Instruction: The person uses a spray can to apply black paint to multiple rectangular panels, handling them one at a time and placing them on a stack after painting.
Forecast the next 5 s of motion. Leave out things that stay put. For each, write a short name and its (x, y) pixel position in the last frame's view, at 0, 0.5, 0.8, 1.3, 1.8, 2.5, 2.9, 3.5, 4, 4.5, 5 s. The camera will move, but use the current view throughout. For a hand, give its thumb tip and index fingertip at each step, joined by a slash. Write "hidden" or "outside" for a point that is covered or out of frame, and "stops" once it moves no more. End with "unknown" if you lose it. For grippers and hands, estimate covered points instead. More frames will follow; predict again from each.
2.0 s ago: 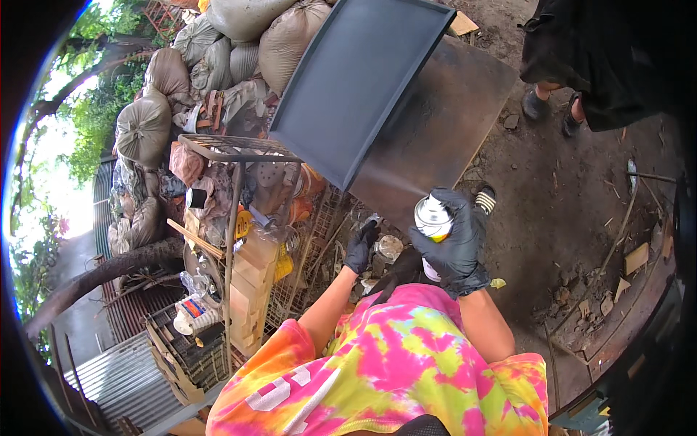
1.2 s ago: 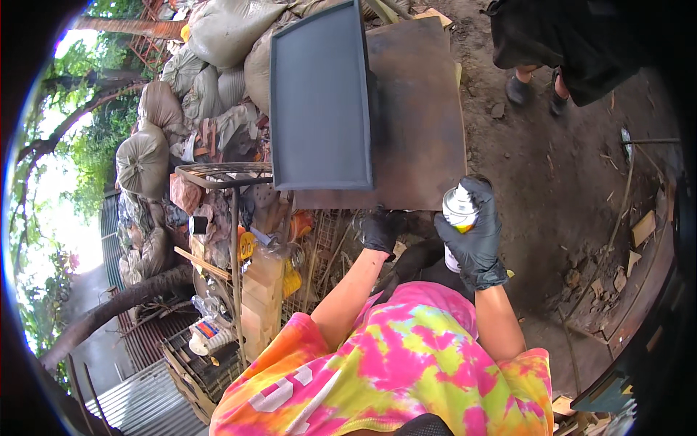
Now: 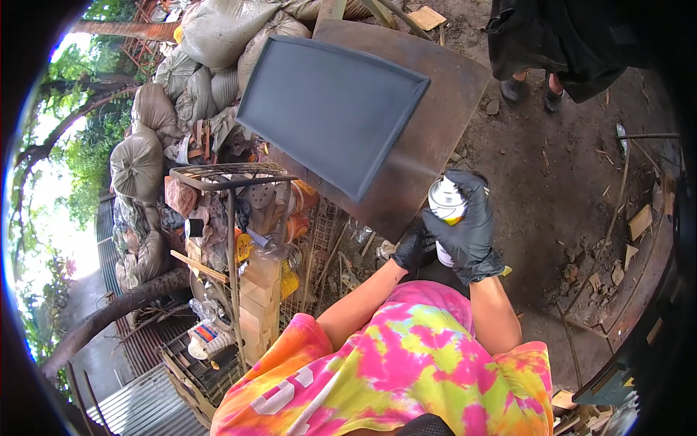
spray paint can: (448, 215) (443, 247) (489, 177) (511, 198) (506, 217) (508, 206) (383, 166) (360, 191) (340, 176) (266, 144) (312, 189)
black rectangular rimmed panel: (329, 112) (328, 107) (326, 105) (343, 101) (353, 84) (374, 68) (376, 76) (371, 69) (362, 71) (374, 70) (382, 73)
brown square turntable board: (387, 133) (381, 129) (377, 126) (381, 135) (383, 125) (386, 111) (381, 120) (376, 120) (368, 123) (376, 117) (381, 125)
left hand: (431, 221)/(442, 209) (427, 241)/(442, 233) (394, 225)/(404, 220) (382, 192)/(391, 189) (357, 186)/(363, 183) (357, 225)/(370, 219) (386, 208)/(393, 200) (393, 206)/(397, 199) (389, 208)/(390, 201) (408, 204)/(412, 198) (413, 205)/(417, 198)
right hand: (429, 209)/(449, 174) (426, 250)/(441, 214) (470, 168)/(490, 133) (493, 178)/(508, 130) (503, 180)/(520, 140) (515, 161)/(538, 114) (364, 171)/(343, 112) (361, 197)/(321, 165) (336, 185)/(308, 152) (262, 154)/(238, 132) (306, 194)/(281, 158)

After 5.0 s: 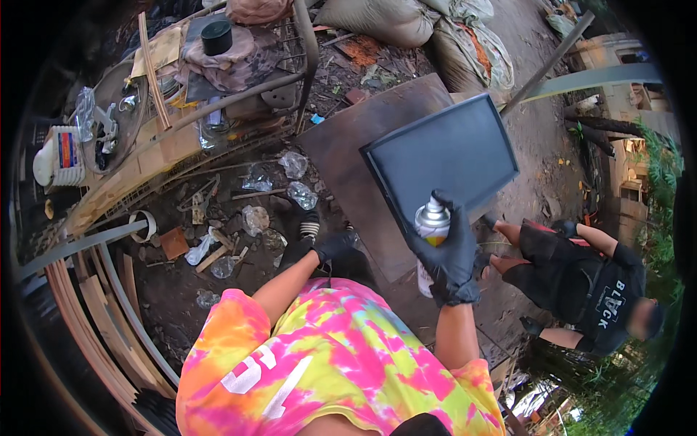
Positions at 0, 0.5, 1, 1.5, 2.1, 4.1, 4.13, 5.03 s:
spray paint can: (431, 240) (412, 278) (433, 259) (457, 182) (448, 149) (425, 228) (426, 220) (411, 271)
black rectangular rimmed panel: (443, 166) (442, 162) (441, 160) (437, 162) (430, 161) (437, 171) stops
brown square turntable board: (397, 177) (393, 164) (393, 168) (390, 175) (395, 187) (405, 173) (405, 173) (391, 163)
left hand: (353, 237)/(355, 233) (295, 174)/(294, 166) (322, 219)/(321, 216) (340, 251)/(331, 247) (348, 219)/(347, 220) (350, 257)/(336, 254) (350, 258)/(336, 255) (337, 202)/(341, 201)
right hand: (414, 226)/(436, 194) (397, 268)/(421, 241) (419, 246)/(443, 220) (442, 171)/(460, 138) (433, 131)/(454, 97) (408, 223)/(429, 191) (410, 212)/(430, 179) (396, 264)/(419, 231)

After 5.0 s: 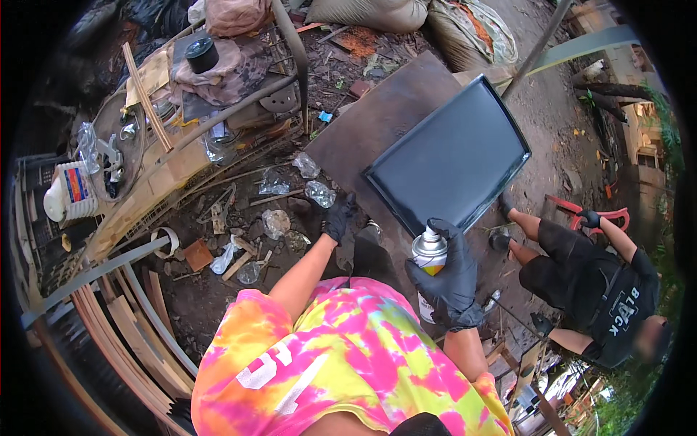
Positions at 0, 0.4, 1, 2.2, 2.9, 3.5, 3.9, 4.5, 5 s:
spray paint can: (429, 266) (432, 283) (443, 283) (508, 111) (458, 265) (488, 159) (507, 122) (476, 227) (456, 242)
black rectangular rimmed panel: (452, 161) (453, 161) (453, 160) (454, 163) (451, 159) (450, 164) (449, 162) (451, 143) (453, 145)
left hand: (353, 198)/(357, 196) (322, 185)/(330, 183) (330, 207)/(337, 209) (334, 218)/(338, 219) (323, 195)/(327, 196) (323, 207)/(331, 209) (326, 228)/(328, 227) (316, 177)/(326, 178) (333, 215)/(338, 215)
right hand: (413, 260)/(434, 224) (414, 281)/(437, 251) (429, 277)/(452, 251) (495, 82)/(515, 62) (448, 262)/(462, 228) (476, 145)/(488, 116) (494, 96)/(512, 71) (459, 216)/(482, 180) (438, 236)/(461, 201)

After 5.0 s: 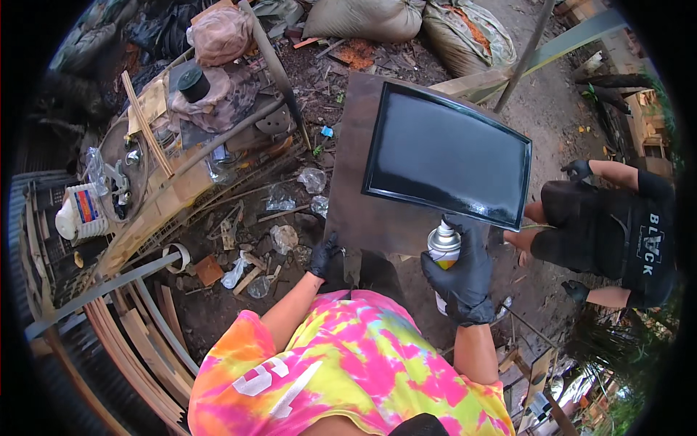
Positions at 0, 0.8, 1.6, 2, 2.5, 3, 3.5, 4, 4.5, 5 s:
spray paint can: (444, 258) (440, 161) (451, 263) (438, 271) (445, 255) (462, 146) (468, 170) (444, 187) (437, 228) (428, 198)
black rectangular rimmed panel: (451, 155) (454, 156) (448, 165) (447, 156) (446, 156) (447, 159) (440, 164) (435, 157) (438, 157) (443, 163)
brown square turntable board: (412, 169) (415, 170) (416, 173) (405, 166) (402, 169) (405, 171) (402, 183) (406, 183) (409, 167) (418, 171)
left hand: (334, 231)/(339, 230) (338, 239)/(342, 237) (347, 230)/(350, 229) (317, 194)/(322, 190) (330, 228)/(334, 228) (330, 239)/(334, 235) (352, 263)/(354, 257) (311, 174)/(302, 169) (325, 207)/(323, 202) (347, 241)/(343, 233)
right hand: (427, 252)/(448, 216) (422, 146)/(437, 113) (433, 252)/(458, 217) (421, 262)/(444, 228) (432, 245)/(453, 215) (447, 126)/(463, 96) (456, 156)/(470, 119) (430, 182)/(443, 144) (422, 220)/(437, 182) (410, 186)/(427, 152)

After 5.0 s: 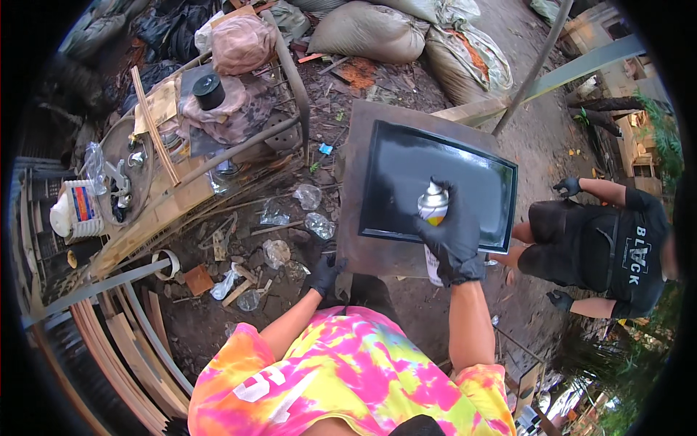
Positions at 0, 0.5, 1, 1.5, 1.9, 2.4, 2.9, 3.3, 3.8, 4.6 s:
spray paint can: (435, 223) (456, 231) (448, 229) (431, 303) (464, 291) (516, 263) (476, 278) (422, 287) (493, 257) (434, 269)
black rectangular rimmed panel: (440, 187) (443, 196) (437, 195) (425, 190) (420, 187) (412, 183) (411, 179) (414, 178) (410, 179) (417, 181)
left hand: (345, 259)/(340, 252) (369, 280)/(356, 277) (372, 283)/(362, 279) (364, 262)/(363, 263) (361, 264)/(364, 259) (357, 262)/(357, 254) (351, 257)/(353, 252) (355, 254)/(357, 250) (354, 256)/(356, 252) (359, 259)/(362, 254)
right hand: (419, 212)/(436, 181) (437, 218)/(458, 184) (431, 217)/(458, 187) (422, 297)/(444, 275) (456, 278)/(480, 262) (514, 247)/(537, 238) (470, 266)/(493, 251) (416, 280)/(438, 260) (489, 242)/(509, 231) (427, 263)/(451, 240)

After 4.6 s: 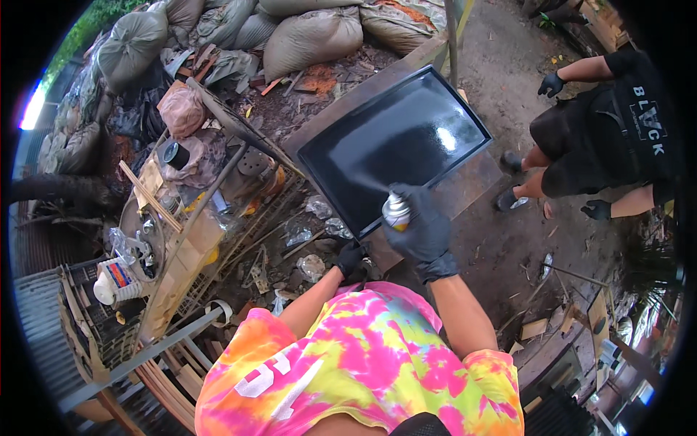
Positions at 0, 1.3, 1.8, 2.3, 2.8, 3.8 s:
spray paint can: (397, 218) (400, 215) (493, 170) (484, 250) (477, 254) (490, 244)
black rectangular rimmed panel: (393, 149) (395, 147) (388, 141) (393, 144) (408, 143) (404, 133)
left hand: (368, 243)/(371, 237) (338, 210)/(344, 206) (334, 199)/(334, 194) (360, 221)/(361, 214) (403, 247)/(410, 238) (312, 199)/(299, 187)
right hand: (391, 214)/(398, 182) (397, 213)/(402, 182) (483, 147)/(507, 129) (478, 227)/(506, 207) (468, 239)/(498, 213) (483, 223)/(511, 203)

